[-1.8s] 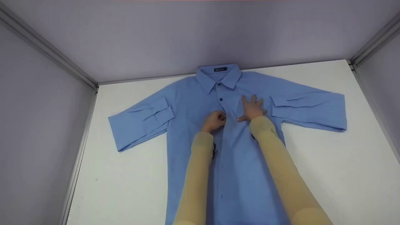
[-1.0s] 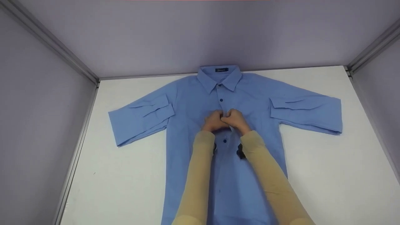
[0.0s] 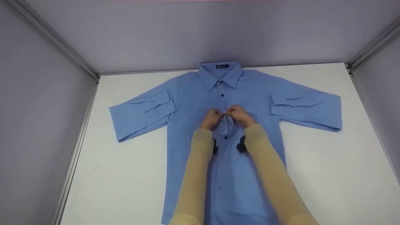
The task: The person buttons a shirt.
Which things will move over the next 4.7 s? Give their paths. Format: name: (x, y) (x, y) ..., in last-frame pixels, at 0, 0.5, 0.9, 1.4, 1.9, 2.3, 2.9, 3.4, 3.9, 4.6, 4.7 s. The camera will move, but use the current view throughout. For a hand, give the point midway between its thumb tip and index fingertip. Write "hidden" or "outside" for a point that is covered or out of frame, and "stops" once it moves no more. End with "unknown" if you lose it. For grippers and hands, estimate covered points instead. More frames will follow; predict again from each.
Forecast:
left hand: (218, 117) (218, 116) (218, 116) (219, 115) (219, 114) (218, 114) (218, 114) (218, 115) (219, 116) (185, 127) (183, 128)
right hand: (228, 113) (225, 113) (224, 114) (221, 113) (222, 115) (225, 115) (224, 115) (224, 114) (224, 114) (235, 120) (241, 119)

